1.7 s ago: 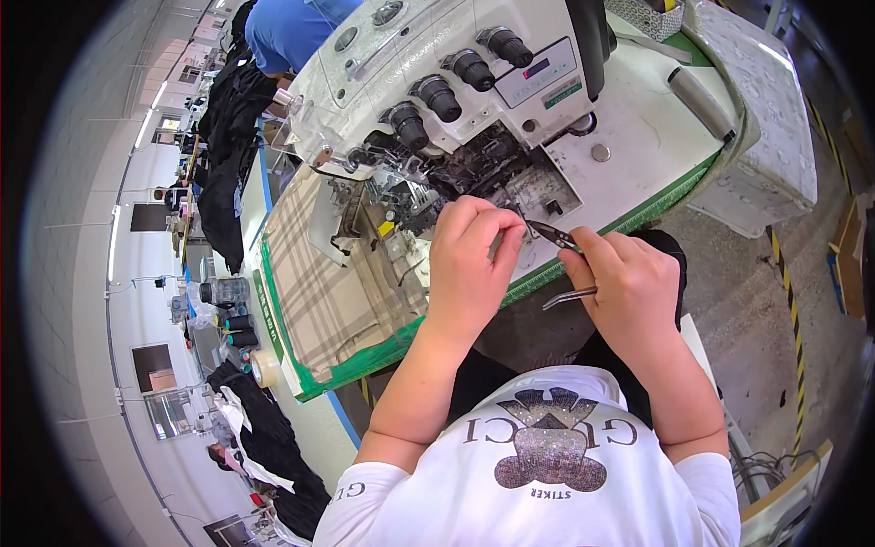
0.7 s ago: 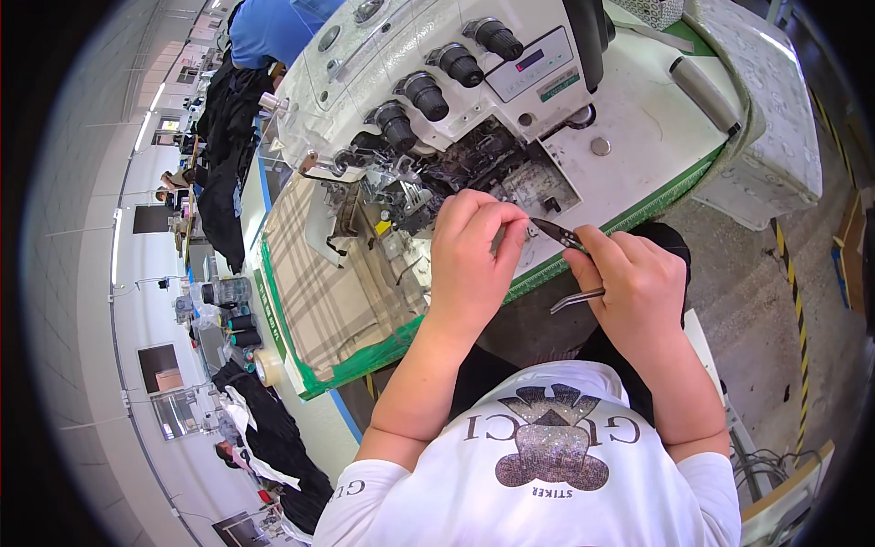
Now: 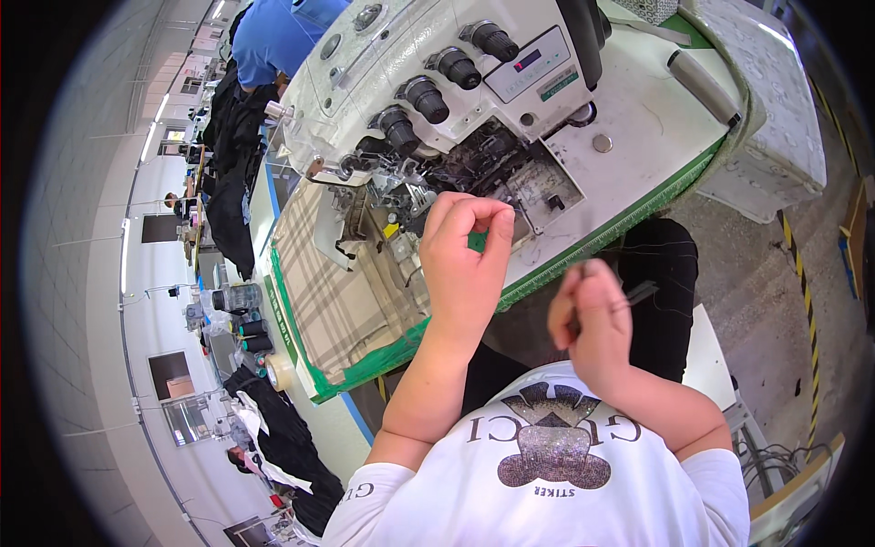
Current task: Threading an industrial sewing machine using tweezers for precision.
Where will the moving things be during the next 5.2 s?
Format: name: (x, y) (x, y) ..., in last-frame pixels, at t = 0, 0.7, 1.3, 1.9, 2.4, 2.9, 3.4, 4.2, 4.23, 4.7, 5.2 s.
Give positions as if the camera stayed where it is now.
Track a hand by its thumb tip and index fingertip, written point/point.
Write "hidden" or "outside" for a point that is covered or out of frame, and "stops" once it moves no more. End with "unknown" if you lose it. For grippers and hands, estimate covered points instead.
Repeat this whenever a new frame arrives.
black thread snips: (577, 301) (522, 265) (523, 251) (562, 224) (633, 135) stops
curved metal tweezers: (634, 295) (564, 296) (561, 283) (605, 251) (553, 233) (493, 214) (493, 209) (488, 205) (489, 205) (476, 224) (472, 231)
thin sewing thread: (514, 208) (509, 209) (510, 211) hidden hidden hidden (445, 196) (445, 193) (445, 193) (435, 217) (432, 224)
left hand: (507, 213)/(500, 212) (500, 215)/(494, 213) (500, 215)/(495, 213) (504, 211)/(496, 208) (464, 197)/(464, 189) (436, 201)/(442, 191) (427, 205)/(435, 194) (430, 229)/(437, 195) (430, 233)/(435, 198) (425, 226)/(426, 207) (412, 225)/(425, 215)
right hand: (582, 275)/(562, 296) (523, 281)/(517, 303) (522, 261)/(516, 285) (558, 226)/(557, 233) (641, 149)/(649, 131) (506, 229)/(509, 210) (507, 222)/(505, 204) (506, 219)/(507, 209) (506, 218)/(507, 208) (497, 237)/(497, 226) (499, 245)/(498, 232)

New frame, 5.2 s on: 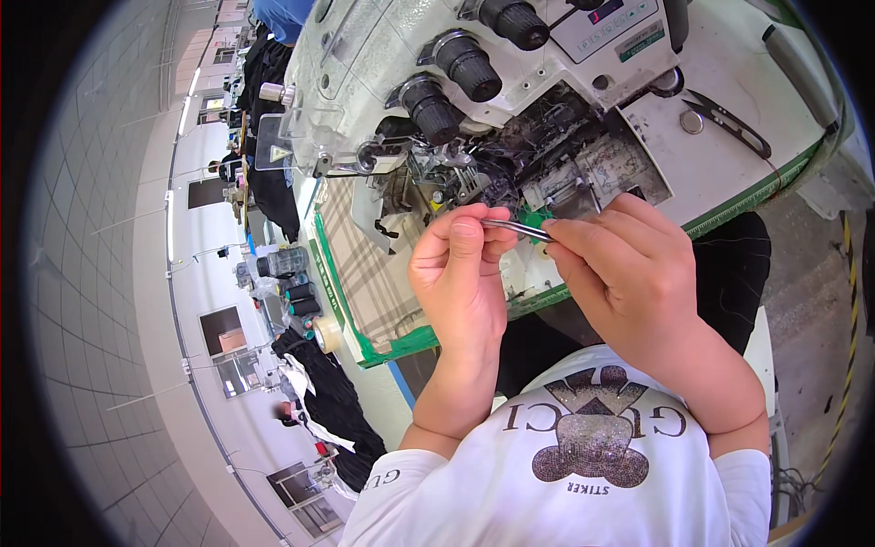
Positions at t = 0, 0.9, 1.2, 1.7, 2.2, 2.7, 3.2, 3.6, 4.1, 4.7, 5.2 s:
curved metal tweezers: (533, 232) (521, 177) (520, 173) (513, 169) (521, 169) (588, 327) (522, 153) (532, 185) (580, 335) (600, 310) (624, 281)
left hand: (458, 223)/(474, 208) (492, 282)/(493, 275) (496, 283)/(496, 275) (499, 282)/(498, 274) (496, 284)/(499, 275) (452, 250)/(510, 221) (471, 274)/(504, 258) (462, 278)/(497, 261) (481, 218)/(516, 201) (557, 342)/(575, 337) (547, 335)/(557, 333)
right hand: (565, 250)/(565, 239) (543, 189)/(551, 188) (538, 187)/(548, 185) (531, 182)/(540, 175) (550, 192)/(558, 188) (613, 334)/(621, 320) (541, 172)/(563, 171) (569, 194)/(563, 194) (614, 320)/(610, 317) (624, 314)/(625, 299) (646, 290)/(640, 270)

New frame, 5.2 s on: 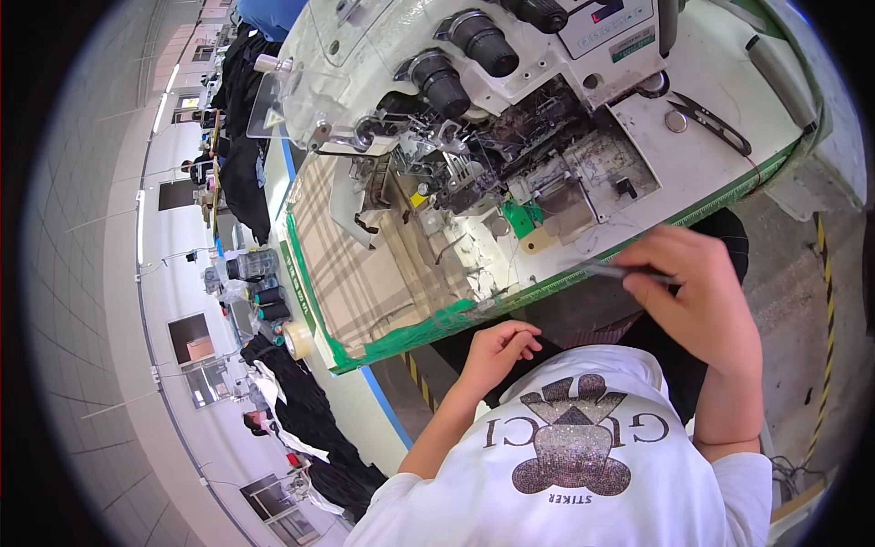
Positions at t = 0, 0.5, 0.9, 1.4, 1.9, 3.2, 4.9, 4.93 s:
curved metal tweezers: (615, 271) (590, 154) (573, 141) (559, 145) (552, 143) (570, 320) (599, 311) (630, 277)
left hand: (527, 335)/(537, 332) (486, 331)/(501, 322) (478, 288)/(481, 278) (478, 293)/(481, 284) (475, 292)/(479, 283) (526, 244)/(524, 237) (481, 254)/(484, 252) (476, 261)/(475, 268)
right hand: (637, 278)/(630, 259) (607, 159)/(607, 150) (597, 151)/(598, 147) (596, 156)/(588, 148) (588, 156)/(583, 148) (593, 318)/(589, 315) (603, 332)/(590, 323) (622, 298)/(612, 282)

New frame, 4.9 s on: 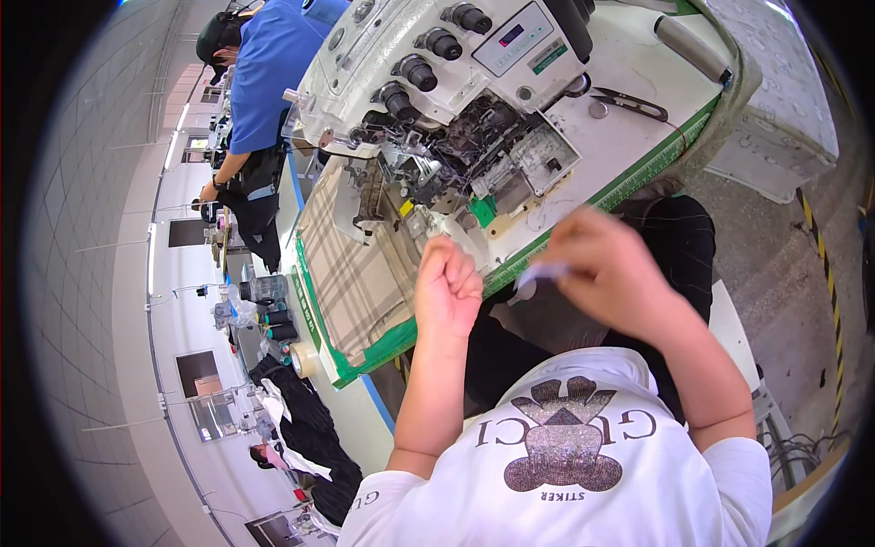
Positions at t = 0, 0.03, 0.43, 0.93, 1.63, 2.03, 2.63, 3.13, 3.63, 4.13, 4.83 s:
curved metal tweezers: (550, 271) (567, 234) (500, 110) (534, 96) (670, 38) (650, 158) (576, 339) (572, 242) (604, 289) (610, 257) (547, 103)
thin sewing thread: hidden hidden hidden (483, 149) (586, 109) (641, 128) (534, 314) (522, 281) (543, 279) (540, 266) (491, 209)
left hand: (451, 239)/(453, 237) (448, 246)/(447, 251) (452, 303)/(449, 313) (463, 314)/(459, 327) (470, 314)/(469, 326) (497, 338)/(497, 350) (476, 223)/(499, 206) (527, 345)/(540, 320) (523, 271)/(527, 265) (507, 276)/(507, 270) (498, 298)/(494, 293)
right hand: (557, 291)/(542, 282) (564, 253)/(551, 239) (497, 119)/(500, 114) (513, 114)/(512, 115) (678, 67)/(675, 64) (748, 148)/(737, 147) (570, 341)/(556, 342) (538, 258)/(525, 255) (569, 294)/(560, 292) (581, 262)/(574, 258) (497, 102)/(487, 87)

